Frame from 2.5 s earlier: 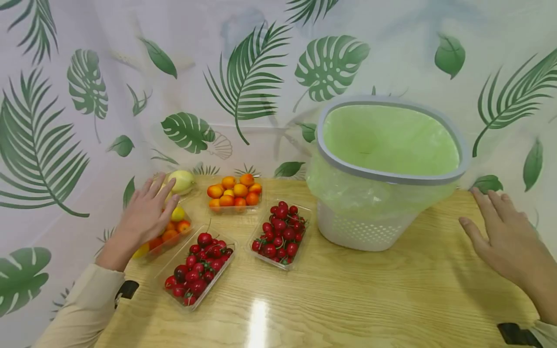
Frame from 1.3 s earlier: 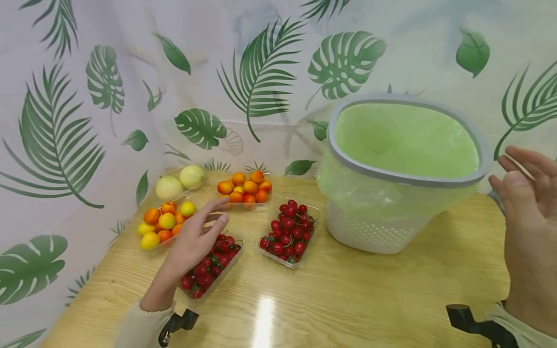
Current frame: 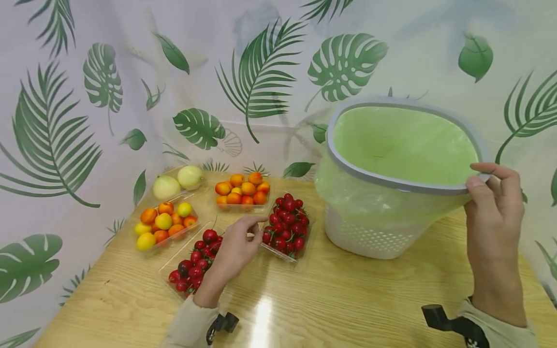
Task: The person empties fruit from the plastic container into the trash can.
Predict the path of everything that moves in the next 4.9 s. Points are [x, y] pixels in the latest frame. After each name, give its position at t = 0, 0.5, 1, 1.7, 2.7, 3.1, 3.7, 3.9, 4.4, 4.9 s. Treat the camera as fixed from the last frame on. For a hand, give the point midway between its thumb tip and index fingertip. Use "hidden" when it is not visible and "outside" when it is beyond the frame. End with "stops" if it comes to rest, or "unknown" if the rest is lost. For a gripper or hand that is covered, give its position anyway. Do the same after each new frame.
clear plastic container: [287, 229] [293, 230] [297, 230] [293, 215] [257, 188] [252, 185] [248, 179] [242, 174] [242, 154] [251, 131]
white trash can with green liner: [397, 179] [396, 177] [397, 177] [396, 178] [392, 182] [392, 183] [385, 188] [382, 190] [375, 192] [375, 191]
pile of red cherries: [287, 225] [293, 225] [296, 226] [292, 212] [256, 184] [251, 182] [247, 177] [242, 172] [242, 152] [251, 127]
left hand: [275, 223] [282, 226] [284, 226] [280, 215] [241, 190] [233, 188] [226, 180] [221, 173] [219, 156] [227, 132]
right hand: [464, 172] [464, 171] [464, 171] [467, 168] [470, 174] [466, 165] [458, 173] [457, 175] stops

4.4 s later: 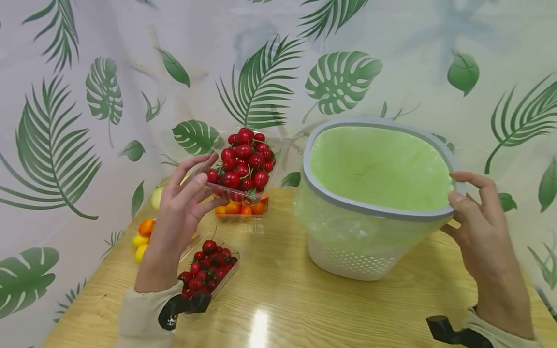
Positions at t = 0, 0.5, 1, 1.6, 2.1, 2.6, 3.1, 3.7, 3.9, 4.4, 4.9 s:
clear plastic container: [245, 164] [254, 142] [275, 127] [312, 118] [326, 118] [333, 121] [338, 124] [339, 122] [340, 118] [342, 116] [344, 115]
pile of red cherries: [244, 162] [254, 139] [275, 125] [310, 116] [324, 116] [330, 120] [340, 129] [338, 127] [339, 126] [342, 134] [346, 144]
left hand: [221, 166] [229, 143] [251, 129] [288, 122] [308, 127] [319, 135] [325, 141] [330, 147] [333, 149] [333, 150] [337, 152]

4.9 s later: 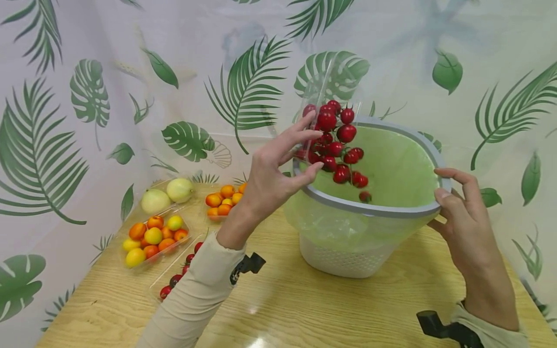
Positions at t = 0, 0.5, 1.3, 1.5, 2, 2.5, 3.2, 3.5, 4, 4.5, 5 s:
clear plastic container: [331, 114] [331, 115] [337, 112] [341, 112] [335, 112] [271, 118] [238, 163] [246, 186] [270, 233] [275, 258] [270, 264]
pile of red cherries: [333, 143] [325, 137] [330, 157] [338, 168] hidden hidden hidden hidden hidden hidden hidden
left hand: [325, 151] [329, 152] [336, 159] [339, 162] [334, 160] [271, 152] [223, 186] [231, 209] [255, 237] [263, 258] [256, 273]

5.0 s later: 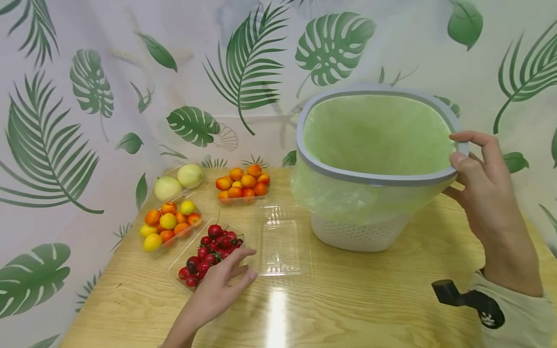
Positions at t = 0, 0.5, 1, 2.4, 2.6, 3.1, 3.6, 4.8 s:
clear plastic container: [209, 259] [209, 259] [209, 259] [206, 256] [205, 256] [197, 235] [196, 194] [239, 123]
pile of red cherries: [209, 255] [209, 255] [209, 255] [206, 252] [206, 253] [194, 228] [193, 187] [243, 117]
left hand: [267, 253] [218, 239] [196, 251] [197, 246] [199, 245] [188, 230] [186, 197] [216, 139]

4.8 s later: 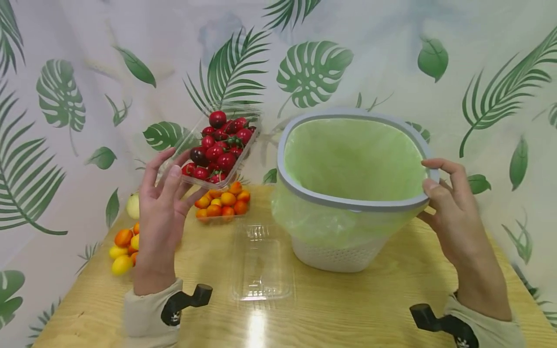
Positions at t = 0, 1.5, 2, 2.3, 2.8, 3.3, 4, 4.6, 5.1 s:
clear plastic container: [215, 149] [252, 129] [283, 110] [300, 105] [314, 110] [318, 114] stops
pile of red cherries: [218, 147] [255, 127] [285, 109] [301, 106] [313, 115] [316, 120] [317, 123] [318, 127] [318, 130]
left hand: [194, 157] [228, 148] [257, 129] [274, 123] [287, 128] [294, 132] [296, 134] [302, 139] [306, 143]

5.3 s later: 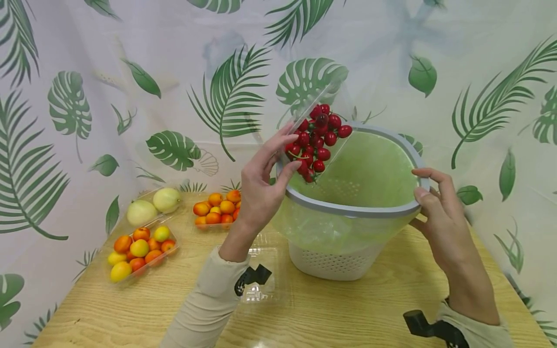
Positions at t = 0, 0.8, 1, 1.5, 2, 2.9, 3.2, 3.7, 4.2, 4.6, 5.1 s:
clear plastic container: [318, 123] [319, 123] [319, 123] [319, 123] [315, 119] [243, 157] [219, 184] [186, 239] [183, 277] [192, 284] [192, 284]
pile of red cherries: [315, 139] [316, 152] [316, 154] [313, 169] hidden hidden hidden hidden hidden hidden hidden
left hand: [304, 153] [307, 153] [307, 153] [311, 155] [303, 153] [207, 174] [182, 199] [164, 244] [167, 267] [176, 274] [173, 274]

